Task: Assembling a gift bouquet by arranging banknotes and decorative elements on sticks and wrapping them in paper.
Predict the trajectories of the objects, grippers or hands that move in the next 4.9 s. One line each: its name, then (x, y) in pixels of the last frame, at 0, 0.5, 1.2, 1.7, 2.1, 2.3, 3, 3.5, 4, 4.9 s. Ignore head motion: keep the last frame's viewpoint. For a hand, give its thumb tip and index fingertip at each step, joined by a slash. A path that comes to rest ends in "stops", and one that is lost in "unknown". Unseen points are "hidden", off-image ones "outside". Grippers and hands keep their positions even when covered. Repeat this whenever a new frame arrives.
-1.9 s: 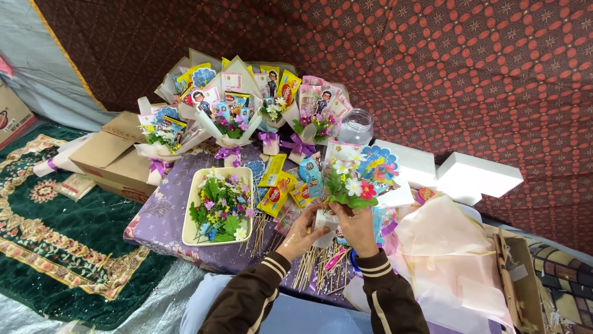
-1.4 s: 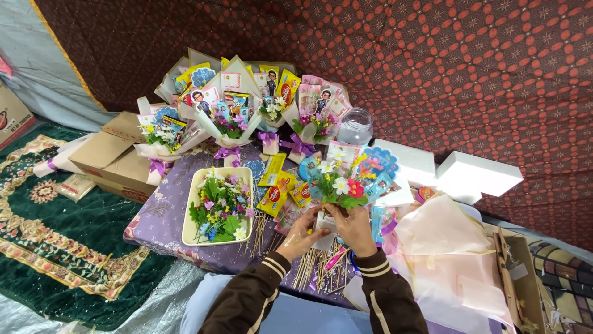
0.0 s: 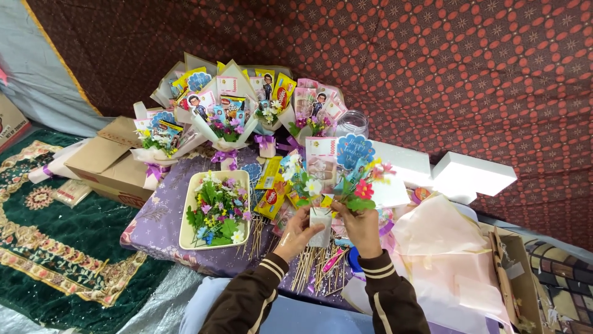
flower and banknote bouquet on foam base: (332, 184) (331, 184) (330, 182) (328, 183) (322, 180) (324, 174) (312, 181) stops
left hand: (326, 228)/(320, 207) (326, 226)/(319, 211) (324, 223)/(316, 205) (325, 226)/(316, 208) (323, 224)/(313, 203) (323, 221)/(307, 197) (296, 202)/(298, 201) (297, 200)/(302, 200) (297, 203)/(299, 200) (299, 205)/(304, 211)
right hand: (332, 204)/(334, 199) (331, 205)/(332, 203) (329, 204)/(332, 207) (320, 210)/(324, 213) (314, 215)/(321, 208) (316, 214)/(322, 204) (313, 216)/(317, 207) (313, 217)/(317, 208) (316, 216)/(316, 209) (316, 217)/(313, 211)

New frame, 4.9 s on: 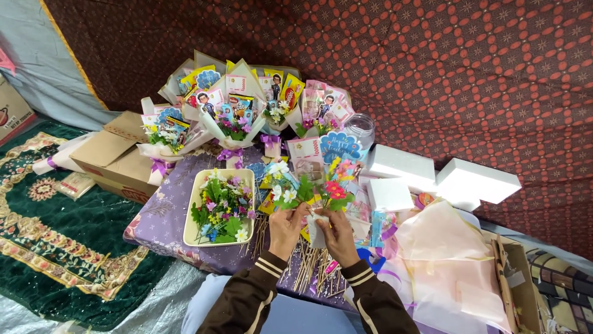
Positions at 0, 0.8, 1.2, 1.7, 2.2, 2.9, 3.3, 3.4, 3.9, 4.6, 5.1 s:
flower and banknote bouquet on foam base: (317, 184) (322, 182) (331, 186) (360, 193) (359, 194) (360, 195) (354, 186) (349, 183) (358, 183) (363, 186) (356, 197)
folded gold-edged wrapping paper: (441, 235) (441, 235) (441, 235) (441, 235) (441, 235) (441, 235) (441, 235) (441, 235) (441, 242) (453, 222) (439, 232)
left hand: (303, 207)/(308, 213) (310, 212)/(310, 207) (319, 212)/(315, 204) (308, 205)/(316, 198) (355, 233)/(349, 220) (353, 231)/(353, 212) (348, 225)/(344, 209) (346, 223)/(340, 207) (355, 219)/(346, 206) (358, 220)/(350, 206) (349, 224)/(344, 216)
right hand: (319, 220)/(316, 214) (323, 219)/(331, 210) (328, 224)/(346, 205) (348, 226)/(357, 217) (347, 230)/(356, 223) (369, 223)/(367, 219) (405, 215)/(400, 215) (427, 225)/(426, 224) (451, 263)/(448, 272) (439, 252)/(442, 248) (440, 253)/(444, 254)

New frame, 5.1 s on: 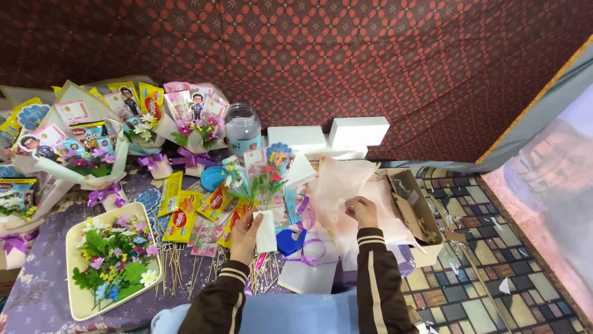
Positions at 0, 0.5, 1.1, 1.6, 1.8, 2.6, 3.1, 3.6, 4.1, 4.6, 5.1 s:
flower and banknote bouquet on foam base: (259, 187) (263, 194) (274, 196) (257, 202) (253, 199) (268, 200) (271, 196) (263, 196) stops
folded gold-edged wrapping paper: (341, 186) (337, 163) (255, 174) (259, 183) (253, 184) (240, 193) (237, 195) (248, 192) (379, 166) (399, 184) (366, 193)
left hand: (262, 215)/(256, 209) (268, 213)/(249, 206) (265, 216)/(265, 214) (265, 223)/(263, 230) (266, 217)/(267, 219) (268, 222)/(258, 214) (258, 231)/(253, 226) (257, 222)/(253, 216) (295, 229)/(294, 219) (344, 231)/(324, 216) (342, 226)/(330, 219)
right hand: (347, 203)/(351, 202) (334, 191)/(337, 188) (266, 227)/(274, 215) (270, 228)/(276, 207) (276, 219)/(277, 209) (273, 230)/(273, 227) (266, 238)/(265, 234) (297, 210)/(297, 202) (396, 191)/(408, 189) (413, 201)/(412, 196) (391, 210)/(395, 210)

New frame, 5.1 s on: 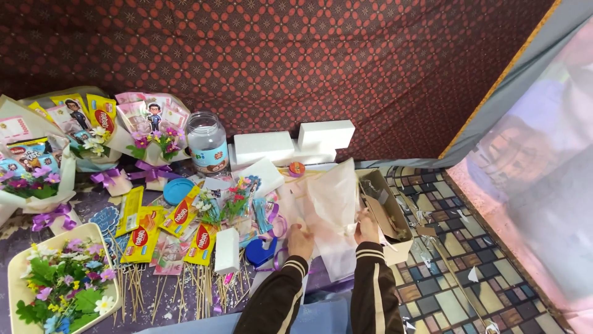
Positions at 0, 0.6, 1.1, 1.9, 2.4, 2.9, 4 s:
folded gold-edged wrapping paper: (334, 197) (342, 185) (291, 183) (285, 190) (290, 199) (361, 184) (363, 204)
flat translucent wrapping sheet: hidden hidden hidden hidden hidden (319, 228) (304, 238)
left hand: (312, 232)/(301, 226) (317, 219)/(314, 210) (313, 201)/(290, 192) (279, 206)/(283, 206) (287, 215)/(291, 214) (293, 227)/(288, 221) (280, 234)/(273, 216)
right hand: (358, 211)/(362, 210) (356, 204)/(359, 201) (322, 202)/(326, 198) (298, 198)/(301, 200) (306, 193)/(309, 200) (391, 196)/(390, 192) (390, 217)/(414, 223)

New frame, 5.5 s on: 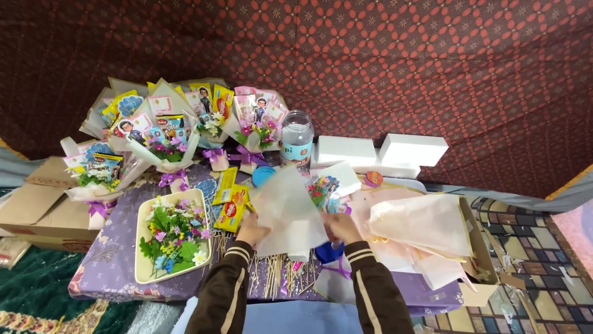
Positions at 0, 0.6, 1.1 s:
flower and banknote bouquet on foam base: (320, 197) (315, 198) (347, 169)
flat translucent wrapping sheet: (287, 213) (271, 200) (285, 201)
left hand: (269, 228)/(259, 215) (251, 208)/(238, 193) (265, 223)/(256, 200)
right hand: (324, 217)/(323, 220) (277, 237)/(305, 227) (334, 210)/(349, 199)

